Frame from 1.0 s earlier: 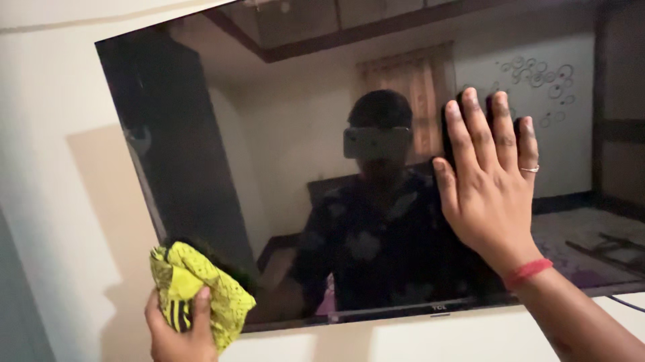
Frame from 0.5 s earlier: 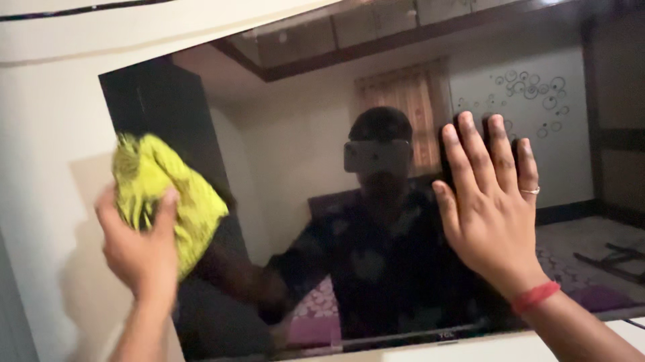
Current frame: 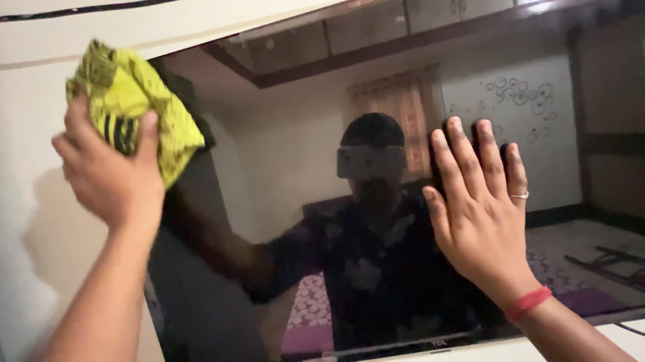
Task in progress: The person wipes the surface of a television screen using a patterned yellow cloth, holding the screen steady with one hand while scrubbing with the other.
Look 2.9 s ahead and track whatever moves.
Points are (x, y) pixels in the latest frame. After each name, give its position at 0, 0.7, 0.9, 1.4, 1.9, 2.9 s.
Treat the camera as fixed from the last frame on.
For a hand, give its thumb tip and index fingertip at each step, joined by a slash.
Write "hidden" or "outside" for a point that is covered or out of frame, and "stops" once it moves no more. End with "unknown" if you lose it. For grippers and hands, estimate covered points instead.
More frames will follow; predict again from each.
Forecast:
patterned yellow cloth: (134, 113) (191, 335) (218, 346) (344, 341) (296, 333) (278, 335)
left hand: (154, 123)/(79, 103) (207, 318)/(166, 317) (235, 303)/(212, 306) (347, 301)/(336, 305) (287, 319)/(296, 309) (262, 322)/(273, 316)

